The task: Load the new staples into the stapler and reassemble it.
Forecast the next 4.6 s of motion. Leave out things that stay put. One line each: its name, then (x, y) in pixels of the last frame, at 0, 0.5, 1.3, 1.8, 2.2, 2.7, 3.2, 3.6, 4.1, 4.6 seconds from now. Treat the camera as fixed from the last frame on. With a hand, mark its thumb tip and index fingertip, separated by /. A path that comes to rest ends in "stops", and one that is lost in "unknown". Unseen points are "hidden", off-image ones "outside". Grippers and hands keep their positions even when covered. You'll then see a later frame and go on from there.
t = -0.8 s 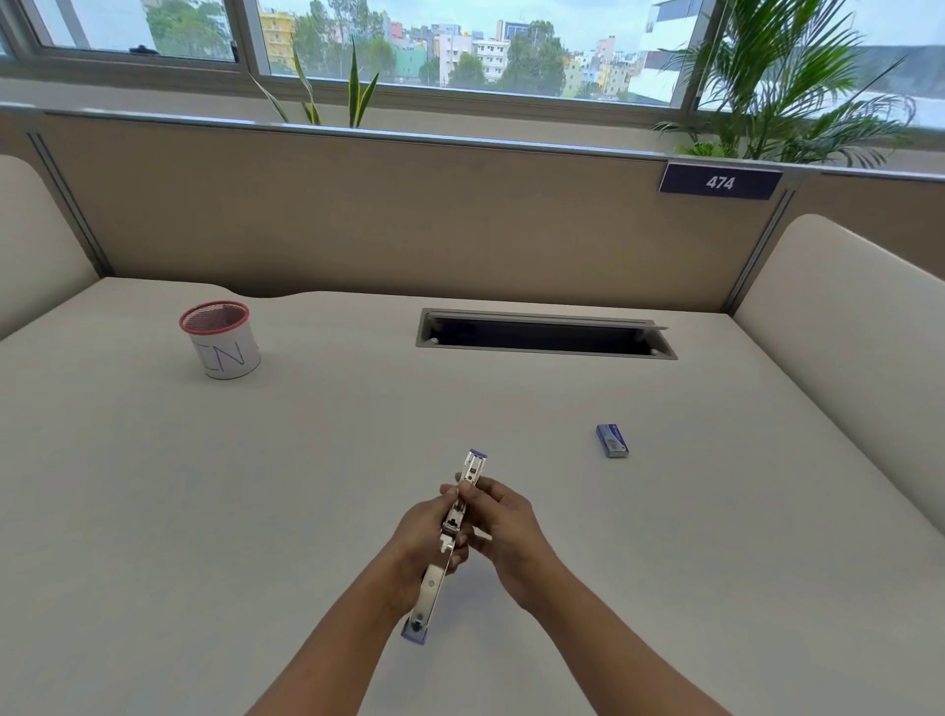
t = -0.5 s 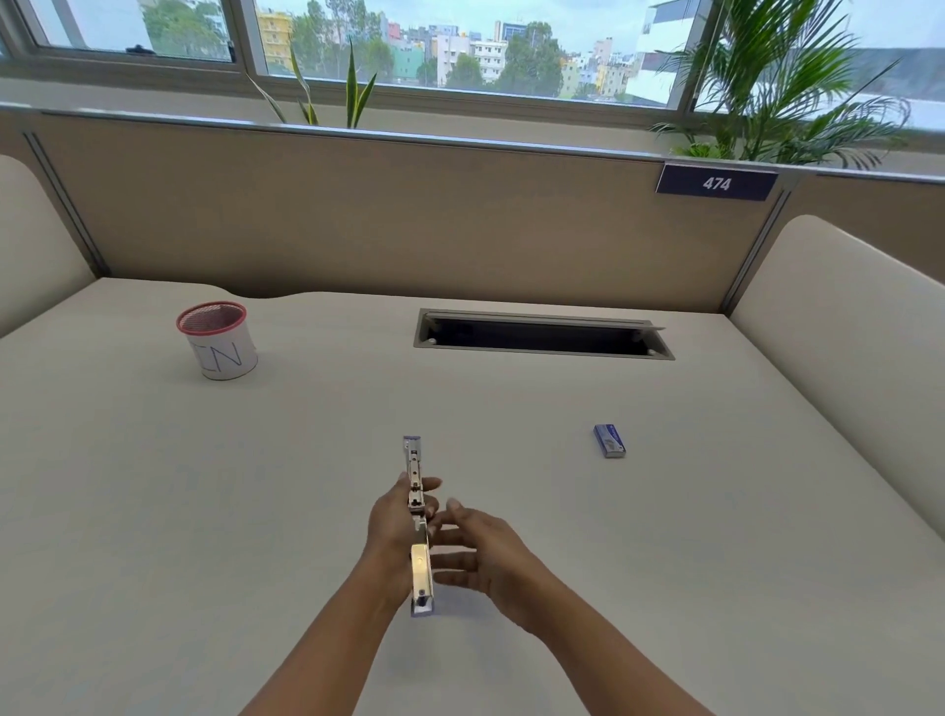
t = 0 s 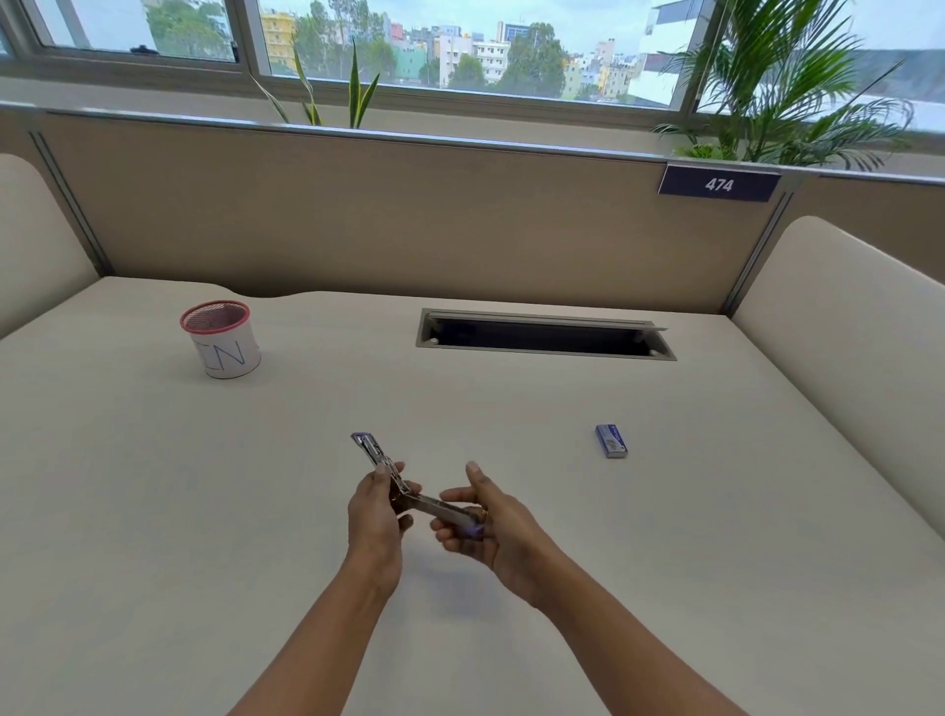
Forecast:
small blue and silver stapler: (412, 496) (449, 476) (469, 463) (446, 463) stops
left hand: (381, 467)/(409, 465) (432, 477)/(463, 481) (419, 447)/(456, 469) (431, 440)/(474, 451) (429, 440)/(473, 449) (424, 439)/(464, 446) (426, 436)/(464, 442) stops
right hand: (462, 462)/(438, 498) (457, 459)/(458, 461) (448, 461)/(456, 489) (437, 458)/(435, 471) (433, 456)/(434, 474) (429, 458)/(425, 482) (431, 454)/(420, 463) stops

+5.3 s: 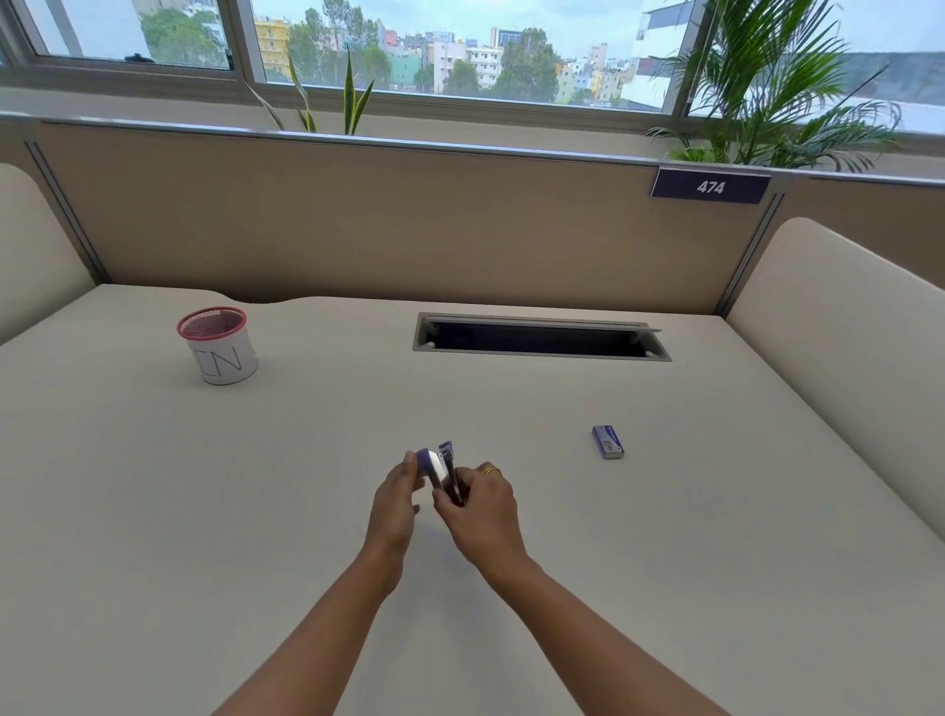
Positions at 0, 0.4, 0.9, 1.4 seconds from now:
small blue and silver stapler: (443, 471) (493, 470) (500, 476) (494, 471)
left hand: (413, 454)/(438, 459) (403, 501)/(387, 476) (408, 512)/(389, 478) (413, 496)/(394, 464)
right hand: (438, 486)/(443, 502) (492, 486)/(501, 492) (499, 495)/(511, 495) (495, 459)/(513, 442)

